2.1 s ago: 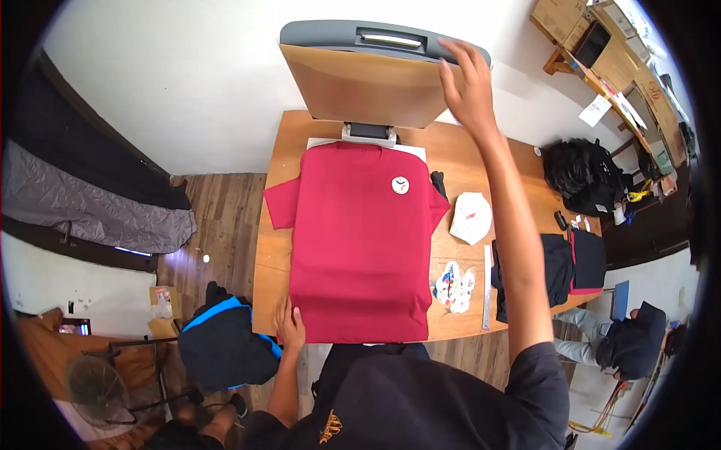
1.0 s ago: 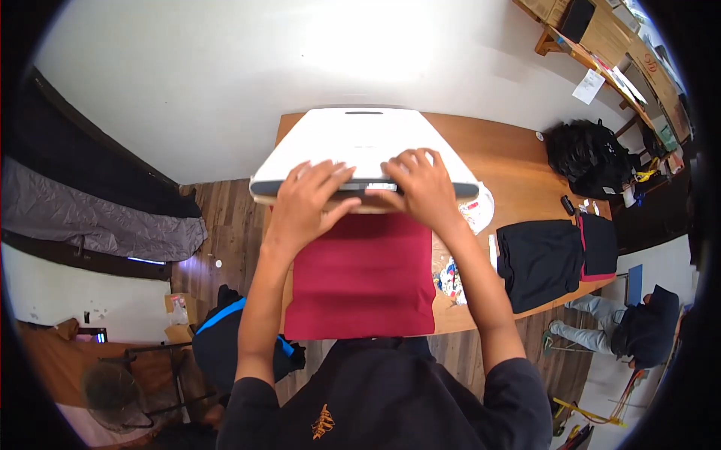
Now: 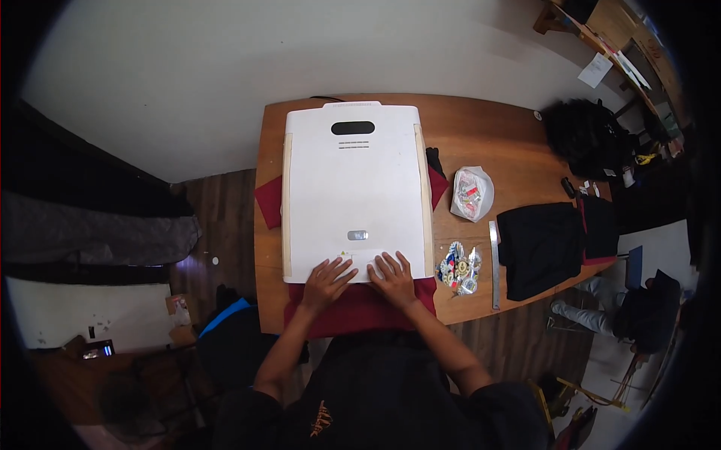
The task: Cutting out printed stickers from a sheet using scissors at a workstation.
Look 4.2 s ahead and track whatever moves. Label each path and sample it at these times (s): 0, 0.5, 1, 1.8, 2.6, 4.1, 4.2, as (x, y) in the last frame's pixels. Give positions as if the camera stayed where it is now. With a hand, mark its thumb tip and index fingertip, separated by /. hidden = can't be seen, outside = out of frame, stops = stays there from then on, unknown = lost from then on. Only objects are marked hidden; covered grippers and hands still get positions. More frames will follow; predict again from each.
white plastic bag of scraps: (472, 193) (472, 193) (472, 193) (474, 195) (378, 219) (396, 226) (396, 226)
left hand: (344, 283)/(349, 269) (351, 255)/(343, 230) (334, 253)/(326, 230) (334, 249)/(329, 229) unknown
right hand: (368, 278)/(367, 267) (355, 284)/(358, 264) (402, 242)/(405, 241) (457, 224)/(463, 223) (356, 242)/(364, 243) (447, 270)/(451, 258) (445, 267)/(452, 258)

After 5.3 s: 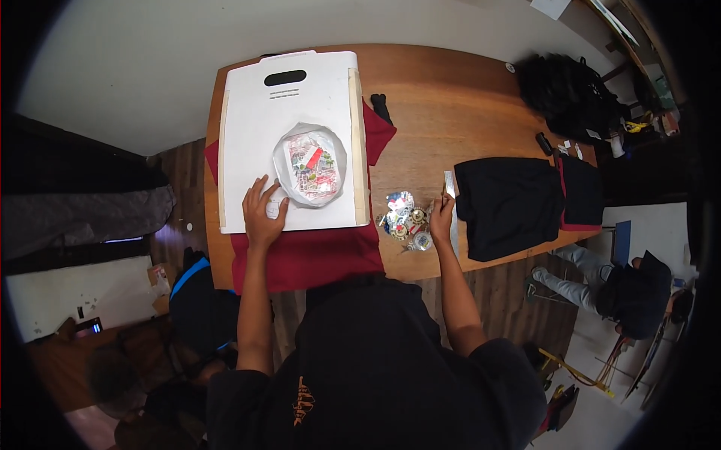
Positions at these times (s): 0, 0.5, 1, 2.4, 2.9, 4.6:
black scissors: (444, 198) (421, 222) (423, 207) (372, 197) (361, 218) (357, 219)
round gold and black sticker: (417, 216) (415, 221) (414, 211) (330, 206) (320, 206) (324, 211)
right hand: (433, 194)/(439, 189) (406, 223)/(413, 213) (401, 206)/(409, 194) (350, 200)/(347, 192) (363, 211)/(347, 225) (359, 214)/(346, 230)

